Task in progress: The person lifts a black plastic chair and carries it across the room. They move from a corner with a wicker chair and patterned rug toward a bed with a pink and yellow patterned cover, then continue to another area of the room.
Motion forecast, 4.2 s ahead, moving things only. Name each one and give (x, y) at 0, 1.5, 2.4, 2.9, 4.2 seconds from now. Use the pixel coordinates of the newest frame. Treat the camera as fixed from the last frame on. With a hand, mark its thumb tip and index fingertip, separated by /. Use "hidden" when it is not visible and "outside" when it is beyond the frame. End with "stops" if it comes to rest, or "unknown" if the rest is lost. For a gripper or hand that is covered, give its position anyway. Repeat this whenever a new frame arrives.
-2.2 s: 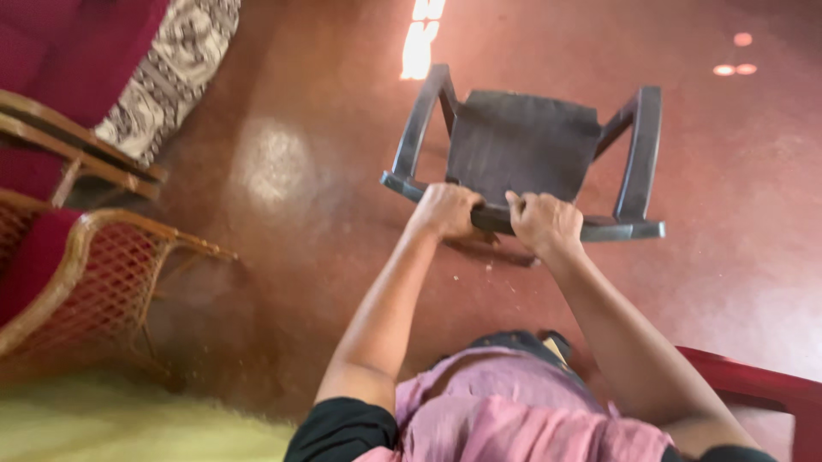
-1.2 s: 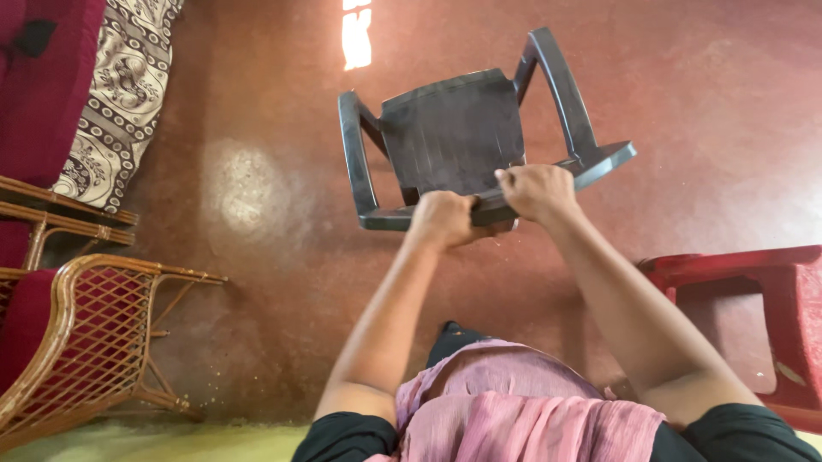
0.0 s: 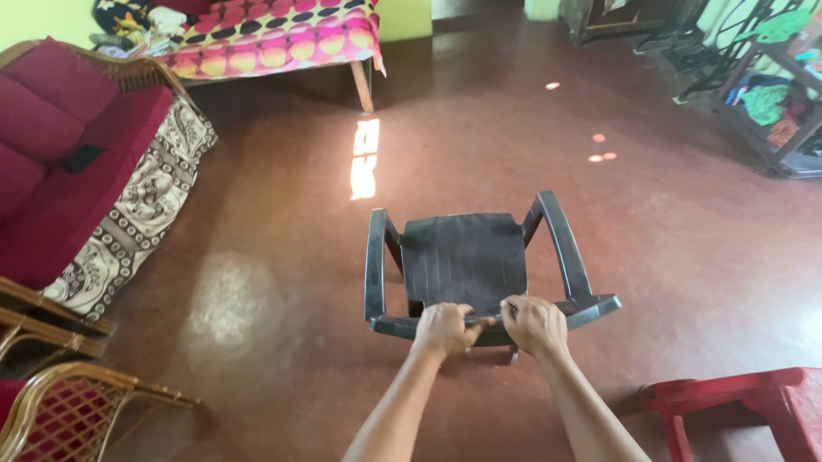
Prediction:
black plastic chair: (466, 269) (477, 275) (491, 287) (495, 291) (498, 301)
left hand: (493, 323)/(471, 314) (490, 308)/(466, 312) (527, 324)/(496, 333) (507, 348)/(477, 344) (476, 337)/(456, 341)
right hand: (505, 301)/(508, 306) (500, 299)/(510, 310) (536, 318)/(548, 325) (524, 331)/(529, 339) (503, 333)/(510, 347)

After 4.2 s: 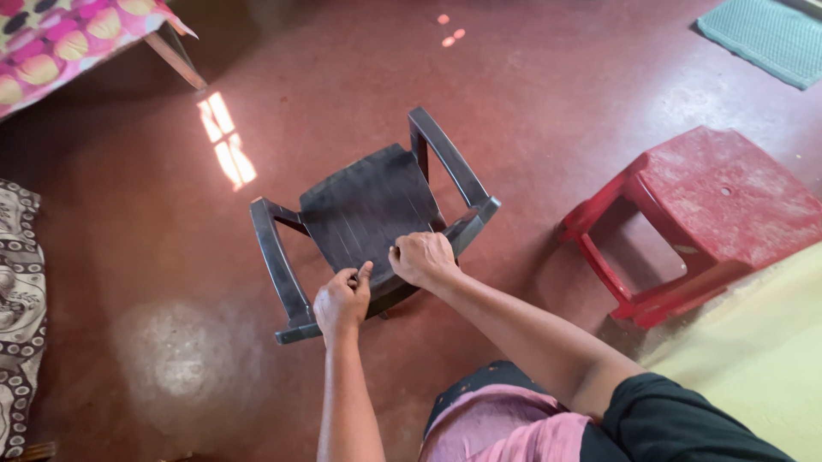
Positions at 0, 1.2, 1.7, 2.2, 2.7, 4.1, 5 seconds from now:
black plastic chair: (376, 222) (353, 230) (362, 237) (351, 245) (339, 249) (393, 223) (373, 221)
left hand: (370, 264)/(358, 276) (377, 253)/(373, 271) (377, 249)/(374, 264) (367, 252)/(354, 268) (377, 258)/(357, 263) (434, 245)/(410, 255) (389, 259)/(364, 267)
right hand: (392, 248)/(406, 257) (414, 234)/(426, 236) (422, 231)/(428, 234) (407, 234)/(414, 236) (405, 236)/(403, 243) (444, 207)/(448, 218) (404, 239)/(409, 242)

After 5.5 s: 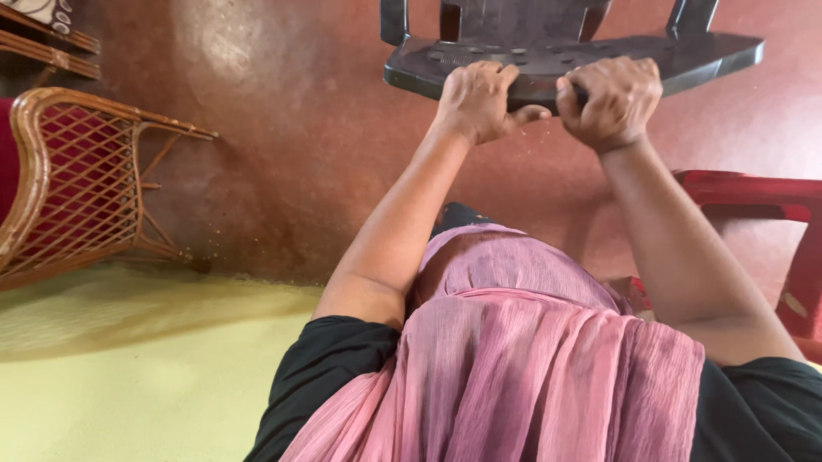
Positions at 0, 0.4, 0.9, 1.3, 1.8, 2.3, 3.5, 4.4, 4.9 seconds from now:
black plastic chair: (537, 31) (545, 25) (550, 16) (538, 8) outside outside outside outside outside
left hand: (549, 117)/(509, 77) (561, 123)/(551, 79) (544, 108)/(558, 76) (520, 85)/(533, 68) (482, 60)/(496, 35) (473, 60)/(468, 24) (557, 18)/outside (541, 21)/outside (507, 0)/outside
right hand: (567, 82)/(577, 94) (620, 72)/(624, 75) (603, 106)/(621, 75) (599, 87)/(599, 64) (553, 56)/(551, 44) (531, 39)/(519, 39) outside outside outside

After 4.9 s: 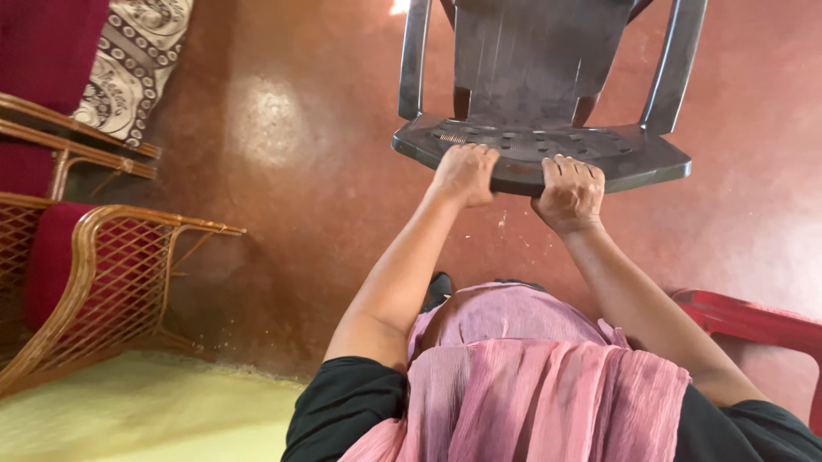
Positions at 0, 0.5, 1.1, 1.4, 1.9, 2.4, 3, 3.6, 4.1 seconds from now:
black plastic chair: (537, 90) (506, 77) (503, 54) (511, 51) (516, 53) (498, 54) (489, 40) (498, 12) (531, 3)
left hand: (490, 191)/(491, 158) (509, 174)/(502, 145) (539, 157)/(531, 127) (532, 149)/(533, 124) (520, 157)/(517, 134) (486, 147)/(484, 124) (474, 134)/(479, 116) (485, 117)/(486, 92) (533, 96)/(531, 80)
right hand: (549, 182)/(548, 164) (529, 161)/(525, 148) (568, 144)/(559, 130) (569, 137)/(566, 127) (553, 145)/(554, 134) (517, 138)/(517, 127) (505, 131)/(496, 120) (517, 103)/(510, 91) (575, 84)/(568, 76)

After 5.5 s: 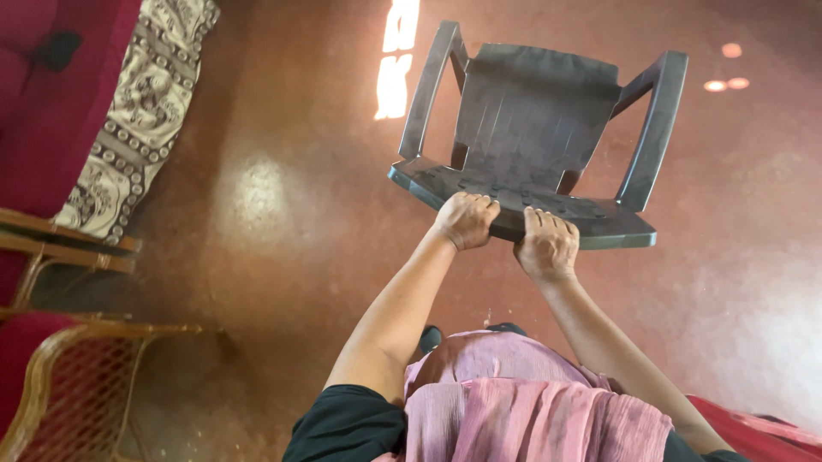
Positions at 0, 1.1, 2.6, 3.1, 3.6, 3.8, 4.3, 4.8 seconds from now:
black plastic chair: (529, 145) (474, 122) (526, 96) (545, 100) (535, 83) (526, 78) (502, 65) (486, 55)
left hand: (487, 220)/(491, 210) (447, 199)/(449, 191) (526, 182)/(524, 170) (523, 184)/(524, 172) (505, 163)/(507, 156) (492, 155)/(494, 147) (482, 135)/(481, 130) (476, 144)/(479, 127)
right hand: (532, 229)/(530, 210) (474, 208)/(473, 194) (563, 168)/(561, 160) (567, 180)/(567, 163) (543, 165)/(543, 148) (530, 157)/(530, 141) (515, 138)/(511, 125) (499, 143)/(499, 129)

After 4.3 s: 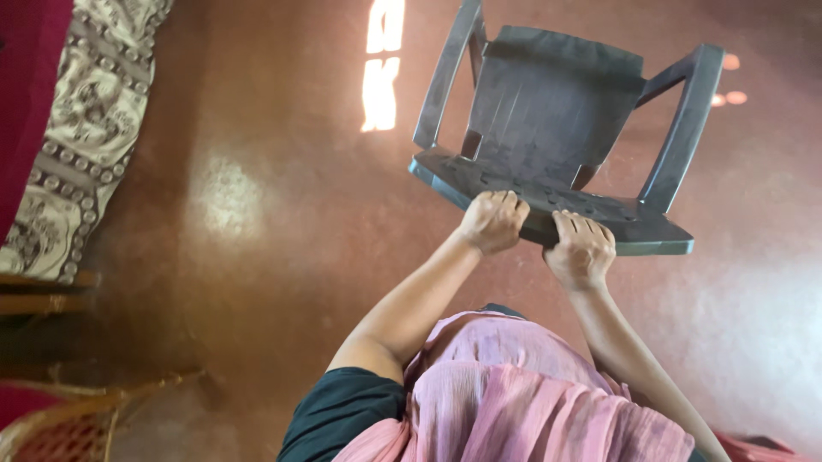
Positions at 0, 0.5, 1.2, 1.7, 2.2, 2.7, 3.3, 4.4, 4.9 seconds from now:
black plastic chair: (545, 141) (528, 131) (562, 112) (587, 113) (600, 107) (585, 72) (537, 59) (552, 27) (593, 27)
left hand: (519, 219)/(516, 211) (514, 234)/(516, 212) (574, 210)/(577, 180) (577, 206)/(574, 188) (581, 200)/(583, 181) (522, 152)/(530, 139) (517, 138)/(517, 131) (572, 109)/(569, 98) (603, 108)/(601, 97)
right hand: (561, 230)/(556, 216) (546, 241)/(547, 226) (618, 206)/(619, 188) (623, 206)/(626, 187) (633, 198)/(637, 178) (566, 165)/(567, 145) (553, 136)/(549, 132) (611, 95)/(611, 86) (651, 97)/(647, 85)

